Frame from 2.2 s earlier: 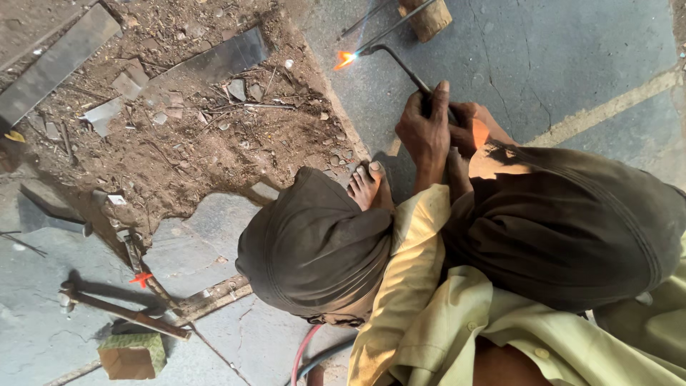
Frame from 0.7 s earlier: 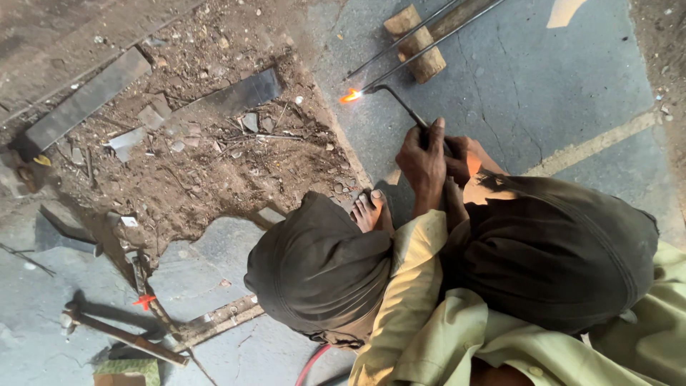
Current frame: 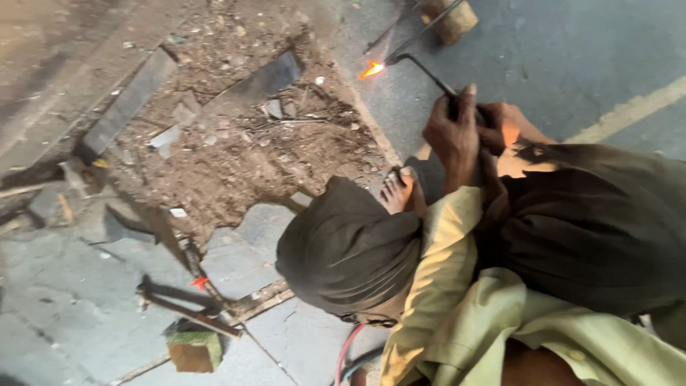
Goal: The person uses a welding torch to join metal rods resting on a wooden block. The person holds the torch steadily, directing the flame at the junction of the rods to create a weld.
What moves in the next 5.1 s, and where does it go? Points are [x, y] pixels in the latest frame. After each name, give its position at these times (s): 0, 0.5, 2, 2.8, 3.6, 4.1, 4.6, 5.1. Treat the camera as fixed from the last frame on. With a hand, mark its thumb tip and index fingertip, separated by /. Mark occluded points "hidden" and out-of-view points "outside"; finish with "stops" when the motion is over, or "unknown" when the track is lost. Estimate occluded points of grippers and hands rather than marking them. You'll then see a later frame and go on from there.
gas welding torch with bent neck: [449, 93] [455, 94] [458, 92] [459, 95] [463, 93] [464, 90] stops
left hand: [473, 88]/[462, 104] [476, 87]/[465, 99] [479, 86]/[471, 102] [479, 95]/[470, 112] [484, 90]/[475, 104] [482, 83]/[475, 98] stops
right hand: [468, 134]/[467, 125] [466, 130]/[471, 128] [465, 127]/[473, 132] [475, 150]/[482, 140] [479, 144]/[480, 131] [475, 131]/[482, 129] stops

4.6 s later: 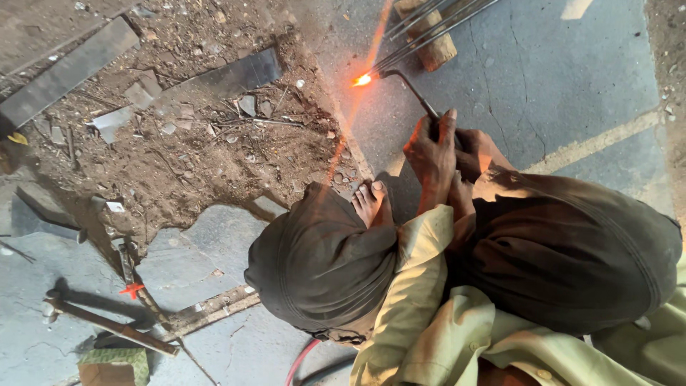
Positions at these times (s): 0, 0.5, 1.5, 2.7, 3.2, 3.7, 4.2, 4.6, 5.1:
right hand: [441, 150]/[450, 155] [442, 149]/[448, 154] [441, 148]/[444, 149] [455, 156]/[452, 145] [446, 161]/[450, 152] [448, 147]/[450, 144] stops

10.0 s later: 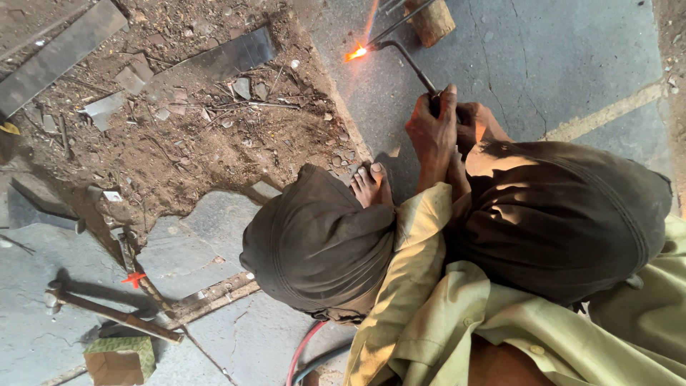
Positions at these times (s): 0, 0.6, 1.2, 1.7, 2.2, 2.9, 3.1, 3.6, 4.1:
right hand: [443, 125]/[447, 126] [443, 129]/[447, 128] [444, 133]/[447, 128] [445, 139]/[447, 131] [447, 135]/[449, 127] [448, 131]/[453, 127] [450, 137]/[451, 126] [446, 137]/[448, 126] [444, 138]/[446, 129]

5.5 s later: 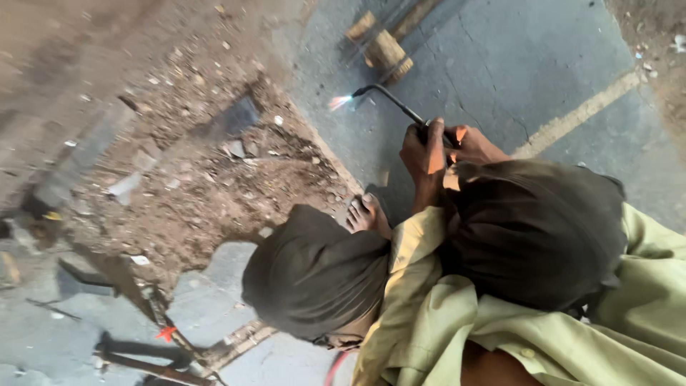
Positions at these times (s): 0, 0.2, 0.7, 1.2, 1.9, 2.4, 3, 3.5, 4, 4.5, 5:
gas welding torch with bent neck: [420, 122] [423, 114] [421, 113] [422, 114] stops
left hand: [439, 119]/[432, 126] [439, 117]/[436, 128] [434, 109]/[430, 120] [438, 109]/[432, 121] stops
right hand: [437, 149]/[437, 146] [439, 156]/[438, 151] [430, 142]/[431, 132] [433, 142]/[433, 130] [435, 138]/[436, 129] [435, 137]/[439, 131] [437, 136]/[438, 133] [437, 136]/[439, 131] [438, 137]/[441, 132] stops

